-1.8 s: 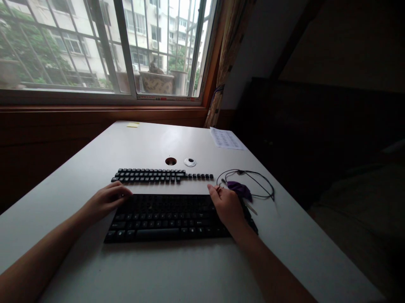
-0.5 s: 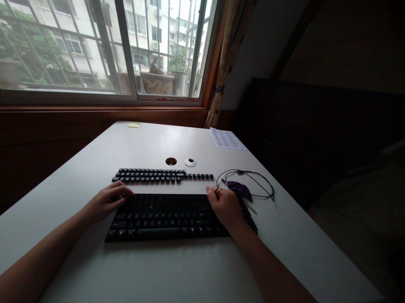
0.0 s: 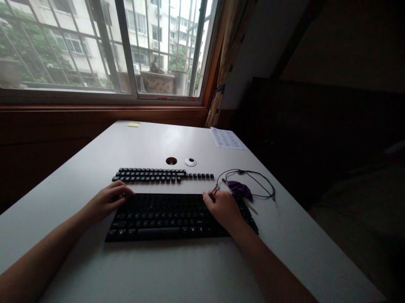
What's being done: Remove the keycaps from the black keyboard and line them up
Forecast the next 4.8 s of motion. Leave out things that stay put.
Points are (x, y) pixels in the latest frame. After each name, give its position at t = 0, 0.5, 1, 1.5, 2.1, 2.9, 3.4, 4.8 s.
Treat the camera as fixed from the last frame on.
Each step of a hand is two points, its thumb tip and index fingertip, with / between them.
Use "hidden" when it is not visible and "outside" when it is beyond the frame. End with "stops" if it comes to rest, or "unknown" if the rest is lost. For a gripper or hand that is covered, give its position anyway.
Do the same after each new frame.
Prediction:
right hand: (205, 193)/(209, 205) (202, 196)/(208, 207) (204, 194)/(210, 206) (205, 193)/(209, 199) (205, 193)/(215, 202) (212, 185)/(210, 197) stops

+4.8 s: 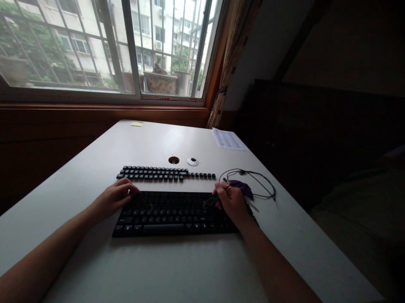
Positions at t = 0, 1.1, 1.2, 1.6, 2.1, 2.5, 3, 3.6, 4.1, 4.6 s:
wire keycap puller: (216, 197) (188, 213) (187, 213) (185, 214) (184, 215) (186, 216) (187, 216) (186, 217) (201, 216) (198, 216)
wide black keycap: (207, 204) (178, 216) (177, 216) (174, 218) (171, 219) (172, 218) (174, 217) (169, 216) (163, 214) (169, 224)
left hand: (132, 196)/(138, 194) (166, 225)/(175, 221) (166, 225)/(174, 222) (164, 224)/(170, 220) (163, 221)/(169, 219) (163, 219)/(170, 217) (165, 221)/(173, 218) (163, 217)/(167, 216) (161, 212)/(165, 211) (162, 224)/(167, 223)
right hand: (217, 184)/(214, 195) (188, 208)/(183, 211) (187, 209)/(183, 212) (186, 213)/(181, 213) (184, 220)/(179, 216) (184, 219)/(180, 215) (185, 217)/(181, 216) (184, 224)/(180, 220) (191, 212)/(194, 215) (175, 233)/(176, 221)

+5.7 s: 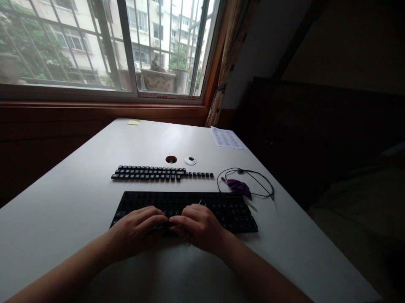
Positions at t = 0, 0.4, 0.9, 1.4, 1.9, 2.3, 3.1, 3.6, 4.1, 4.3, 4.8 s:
left hand: (160, 229)/(167, 224) (160, 228)/(167, 223) (160, 228)/(166, 224) (161, 231)/(166, 226) (161, 230)/(166, 226) (161, 230)/(165, 227) (162, 228)/(165, 226) (163, 231)/(169, 229) (159, 223)/(166, 213) (158, 222)/(165, 212) (160, 228)/(164, 209)

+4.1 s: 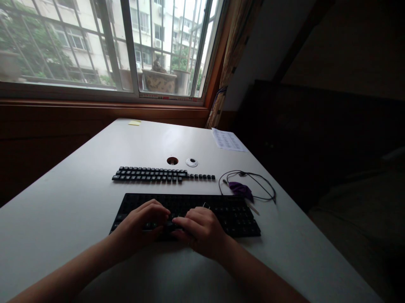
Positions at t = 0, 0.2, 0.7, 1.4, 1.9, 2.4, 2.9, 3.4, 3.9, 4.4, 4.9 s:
wire keycap puller: (199, 221) (200, 220) (200, 222) (197, 223) (196, 224) (195, 224) (195, 222) (195, 222) (201, 212) (200, 189) (200, 189)
wide black keycap: (170, 224) (170, 223) (168, 226) (167, 225) (166, 226) (165, 226) (166, 226) (166, 224) (169, 215) (190, 185) (189, 184)
left hand: (162, 226)/(169, 217) (160, 226)/(168, 216) (162, 232)/(167, 212) (160, 229)/(165, 210) (160, 230)/(163, 211) (160, 230)/(159, 215) (159, 229)/(155, 216) (159, 229)/(154, 217) (155, 218)/(159, 205) (109, 172)/(107, 171) (110, 173)/(107, 172)
right hand: (174, 233)/(175, 223) (174, 233)/(174, 223) (173, 233)/(172, 224) (171, 232)/(170, 222) (170, 233)/(169, 223) (169, 233)/(168, 223) (169, 232)/(168, 222) (169, 231)/(168, 222) (177, 219)/(175, 210) (193, 188)/(194, 185) (192, 187)/(192, 182)

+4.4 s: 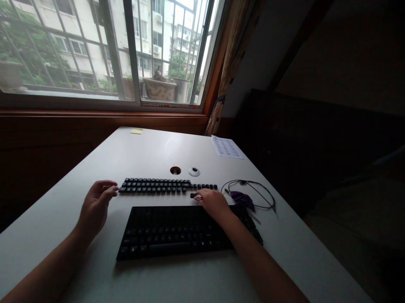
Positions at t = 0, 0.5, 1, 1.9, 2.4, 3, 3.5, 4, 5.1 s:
wire keycap puller: (204, 199) (204, 200) (202, 205) (200, 203) (199, 203) (188, 203) stops
wide black keycap: (194, 195) (193, 195) (192, 194) (190, 191) stops
right hand: (196, 198)/(197, 195) (196, 198)/(195, 193) (196, 200)/(192, 195) (195, 197)/(190, 190) (194, 198)/(189, 189) (183, 197)/(180, 188) (182, 198)/(179, 190) (182, 197)/(179, 189) (185, 196)/(183, 189)

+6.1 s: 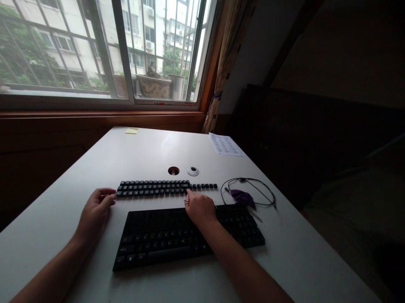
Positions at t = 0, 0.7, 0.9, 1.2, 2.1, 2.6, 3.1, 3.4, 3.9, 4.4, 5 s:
wire keycap puller: (191, 204) (191, 202) (190, 203) (190, 203) (226, 195) (240, 216) (236, 214) (237, 215) (237, 213) (231, 212) (231, 212)
small black keycap: hidden hidden hidden hidden hidden (225, 222) (225, 222) (225, 222) (225, 223) (221, 221) (217, 218)
left hand: (118, 194)/(115, 192) (117, 194)/(115, 192) (117, 194)/(115, 192) (117, 194)/(115, 191) (126, 200)/(126, 199) (143, 221)/(148, 221) (143, 222)/(148, 223) (143, 222)/(148, 223) (143, 222)/(148, 224) (144, 223)/(148, 224) (144, 221)/(150, 218)
right hand: (189, 197)/(188, 192) (189, 197)/(185, 190) (188, 198)/(185, 190) (188, 198)/(184, 191) (232, 178)/(227, 189) (234, 206)/(234, 217) (228, 203)/(228, 214) (229, 204)/(231, 215) (229, 202)/(230, 214) (231, 195)/(230, 208) (233, 198)/(230, 208)

